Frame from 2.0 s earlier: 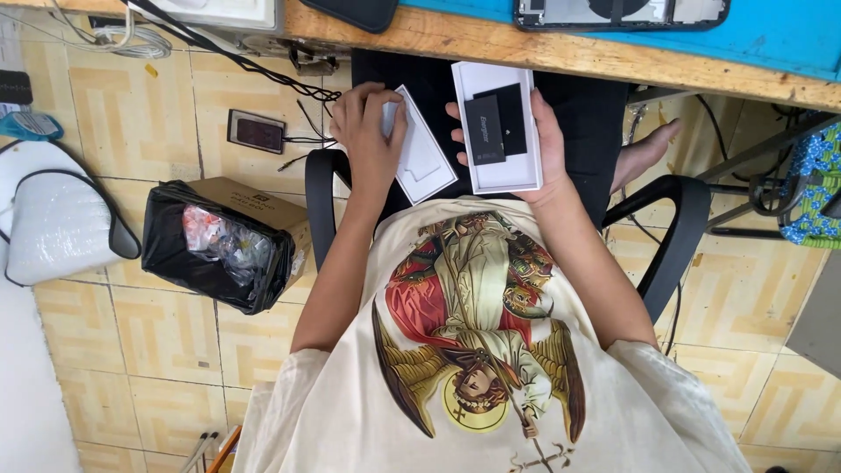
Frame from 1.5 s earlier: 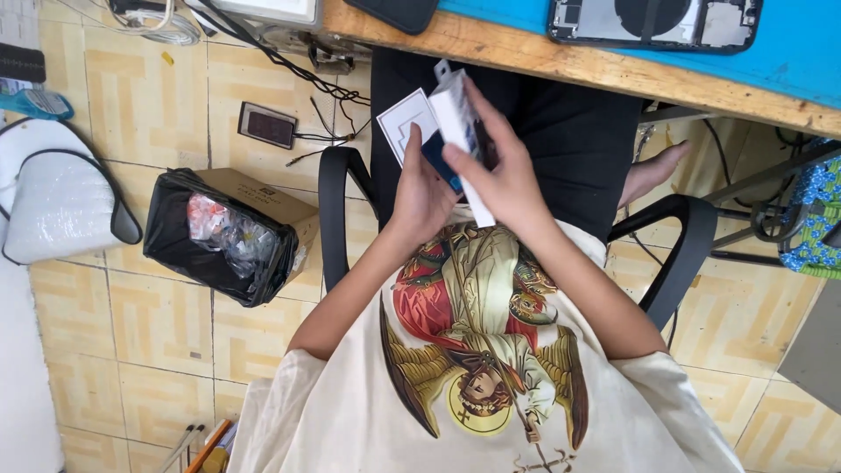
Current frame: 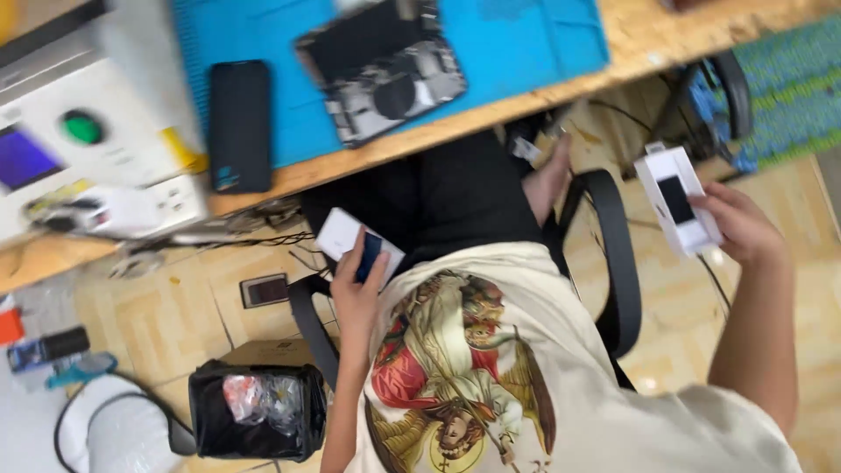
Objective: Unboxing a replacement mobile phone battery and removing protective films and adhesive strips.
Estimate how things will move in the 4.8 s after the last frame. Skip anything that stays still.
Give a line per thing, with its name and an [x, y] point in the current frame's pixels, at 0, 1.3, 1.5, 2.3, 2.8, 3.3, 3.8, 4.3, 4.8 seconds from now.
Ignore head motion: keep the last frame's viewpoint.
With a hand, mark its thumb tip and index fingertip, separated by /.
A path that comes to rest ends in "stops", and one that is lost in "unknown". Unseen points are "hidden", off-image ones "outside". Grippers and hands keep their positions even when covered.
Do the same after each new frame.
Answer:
white outer battery box: [679, 200] [590, 206] stops
black Energizer phone battery: [369, 256] [339, 240] [327, 234] [329, 239] [336, 242] [356, 321] [350, 319] [339, 261] [347, 268]
white molded tray lid: [357, 246] [359, 236] [358, 241] [363, 245] [367, 248] [378, 292] [373, 292] [371, 307] [371, 307]
blue protective film: [369, 256] [339, 240] [327, 234] [329, 239] [336, 242] [356, 321] [350, 319] [339, 261] [347, 268]
left hand: [382, 257]/[362, 231] [375, 246]/[324, 219] [356, 234]/[321, 220] [345, 231]/[325, 226] [347, 238]/[330, 232] [375, 299]/[366, 289] [370, 299]/[363, 287] [368, 271]/[330, 232] [374, 267]/[350, 242]

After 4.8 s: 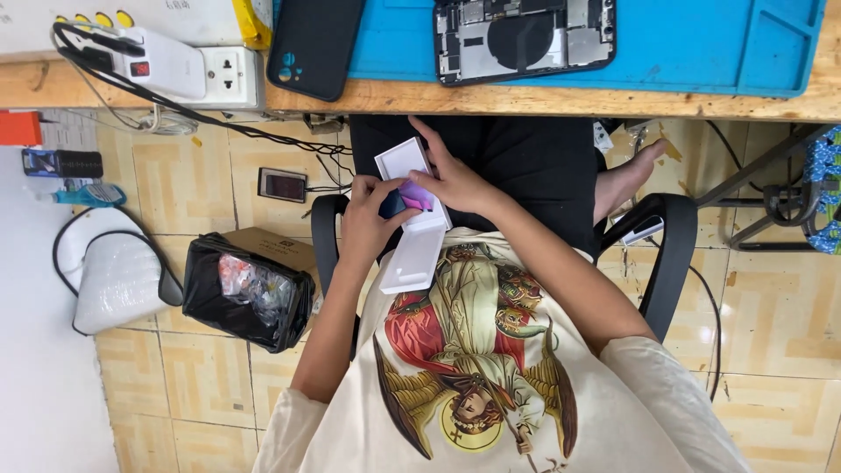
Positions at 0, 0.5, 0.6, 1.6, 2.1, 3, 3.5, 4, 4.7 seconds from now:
black Energizer phone battery: [392, 205] [329, 238] [339, 258] [296, 301] [229, 338] [501, 213] [525, 226] [446, 254] [422, 256]
white plastic inner tray: [409, 175] [421, 171] [422, 176] [390, 190] [483, 203] [683, 220] [652, 179] stops
white molded tray lid: [413, 259] [413, 259] [413, 259] [308, 252] [224, 307] [261, 280] stops
pink adhesive strip sheet: [417, 197] [360, 214] [357, 239] [304, 292] [227, 311] [551, 237] [570, 236] [492, 244] [485, 235]
blue protective film: [392, 205] [329, 238] hidden hidden hidden hidden hidden [446, 254] [422, 256]
left hand: [417, 213]/[404, 179] [340, 237]/[341, 205] [342, 262]/[364, 236] [273, 281]/[277, 274] [228, 314]/[225, 323] [536, 217]/[529, 164] [564, 222]/[554, 171] [487, 246]/[487, 214] [460, 233]/[440, 202]
right hand: [414, 173]/[411, 123] [432, 168]/[417, 158] [429, 171]/[413, 165] [398, 212]/[379, 199] [498, 225]/[493, 206] [678, 235]/[684, 243] [596, 262]/[595, 222] [497, 242]/[498, 226] [496, 233]/[488, 233]

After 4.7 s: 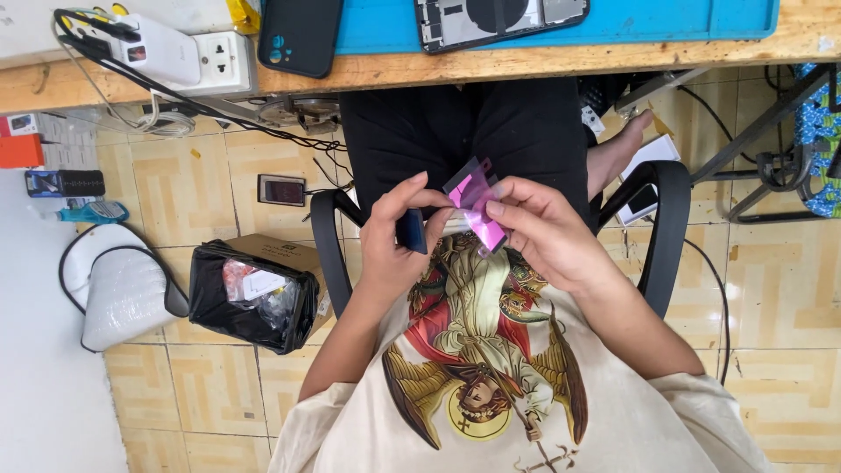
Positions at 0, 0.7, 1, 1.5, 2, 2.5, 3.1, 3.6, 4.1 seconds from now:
black Energizer phone battery: [411, 230] [201, 325] [214, 321] [362, 279] [322, 265] [219, 313] [225, 273] [347, 234] [408, 242]
pink adhesive strip sheet: [476, 205] [380, 303] [363, 293] [398, 285] [470, 391] [442, 232] [455, 251] [461, 277] [770, 88]
blue protective film: [411, 230] [201, 325] hidden hidden hidden [219, 313] hidden hidden hidden
clear protective film: hidden hidden hidden [378, 271] [349, 225] hidden hidden hidden hidden
left hand: [450, 205]/[426, 170] [212, 315]/[199, 311] [221, 321]/[209, 316] [392, 281]/[392, 258] [327, 239]/[320, 236] [227, 311]/[220, 310] [210, 266]/[209, 259] [312, 214]/[337, 169] [415, 238]/[402, 210]
right hand: [487, 204]/[479, 205] [403, 280]/[399, 269] [383, 271]/[380, 258] [408, 261]/[401, 254] [493, 370]/[470, 365] [455, 216]/[456, 207] [455, 236]/[449, 236] [478, 260]/[479, 261] [809, 80]/[823, 91]

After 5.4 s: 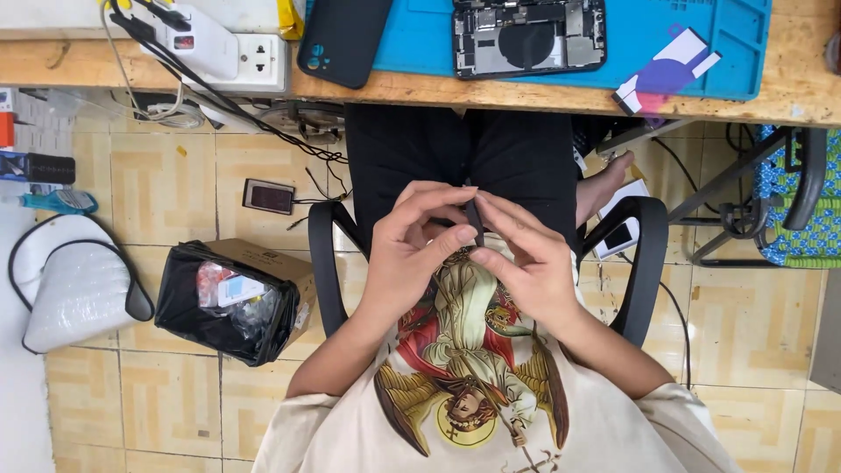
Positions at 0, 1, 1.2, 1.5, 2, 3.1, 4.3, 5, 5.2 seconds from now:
black Energizer phone battery: [474, 221] [495, 219] [503, 218] [503, 218] [495, 222] [497, 251] [484, 291] [486, 255] [526, 205]
blue protective film: hidden [492, 209] [503, 207] [506, 207] [495, 212] [488, 241] [475, 281] [478, 250] [500, 261]
left hand: [473, 226]/[468, 190] [500, 278]/[489, 261] [488, 268]/[492, 258] [486, 262]/[489, 261] [480, 273]/[480, 262] [459, 253]/[452, 233] [452, 281]/[464, 270] [465, 239]/[462, 236] [487, 311]/[476, 297]
right hand: [473, 250]/[482, 201] [514, 241]/[493, 172] [514, 246]/[505, 167] [509, 251]/[508, 171] [497, 258]/[502, 177] [508, 288]/[511, 208] [501, 332]/[494, 278] [501, 290]/[498, 222] [539, 240]/[541, 174]

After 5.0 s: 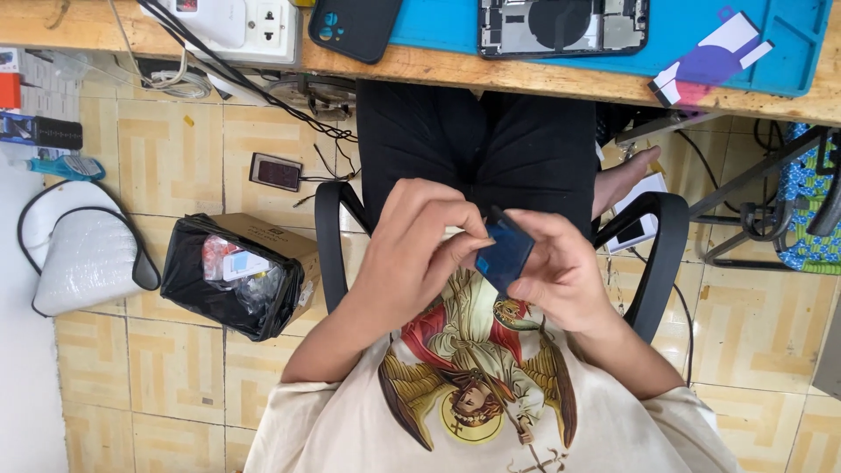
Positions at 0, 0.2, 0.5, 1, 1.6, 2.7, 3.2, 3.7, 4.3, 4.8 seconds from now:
black Energizer phone battery: [503, 252] [548, 200] [587, 231] [461, 268] [488, 296] [488, 203] [488, 205] [483, 203] [482, 196] [451, 189]
pink adhesive strip sheet: [711, 62] [711, 62] [711, 62] [711, 62] [711, 62] [701, 62] [705, 62] [700, 76] [700, 68] [743, 226]
blue protective film: [503, 255] [525, 268] [299, 270] [265, 272] [232, 274] stops
left hand: [484, 236]/[481, 232] [502, 311]/[490, 297] [256, 266]/[253, 282] [228, 282]/[224, 284] [379, 252]/[358, 210] [478, 206]/[487, 180] [449, 185]/[487, 177] [473, 206]/[459, 147] [480, 207]/[461, 145] [455, 189]/[465, 169]
right hand: [516, 288]/[517, 216] [561, 239]/[567, 167] [594, 268]/[595, 198] [471, 291]/[452, 251] [509, 313]/[488, 287] [719, 71]/[736, 88] [714, 84]/[748, 77] [726, 93]/[727, 83] [708, 81]/[710, 61] [808, 212]/[788, 208]

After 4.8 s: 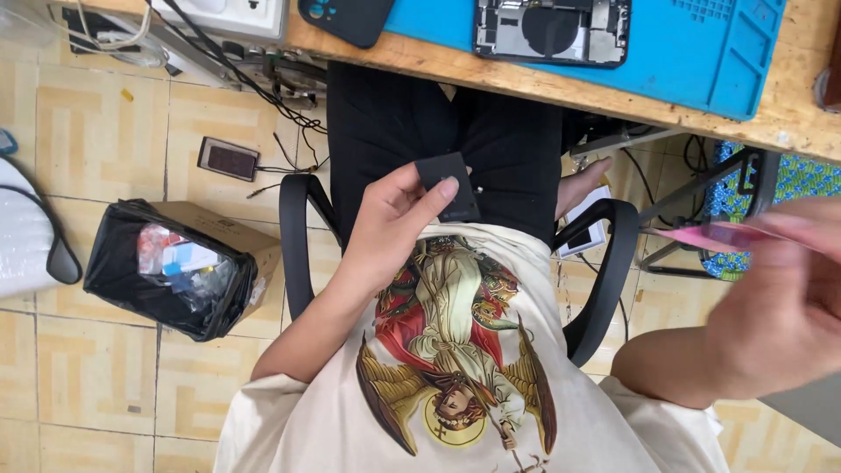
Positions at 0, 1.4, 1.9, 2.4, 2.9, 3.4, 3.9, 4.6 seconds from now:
black Energizer phone battery: [447, 188] [461, 193] [482, 186] [557, 192] [562, 216] [510, 200] [505, 198] [499, 201]
pink adhesive strip sheet: [710, 236] [570, 214] [584, 234] [635, 270] [585, 259] [547, 244] [546, 223] [514, 232]
left hand: [452, 188]/[461, 170] [458, 204]/[453, 160] [473, 191]/[469, 149] [549, 209]/[551, 181] [547, 232]/[581, 226] [498, 198]/[495, 178] [496, 212]/[502, 171] [483, 213]/[500, 176]
right hand: [783, 225]/[762, 222] [580, 197]/[588, 187] [596, 224]/[601, 219] [652, 269]/[658, 259] [625, 263]/[602, 247] [575, 219]/[588, 203] [569, 229]/[578, 217] [533, 214]/[549, 203]

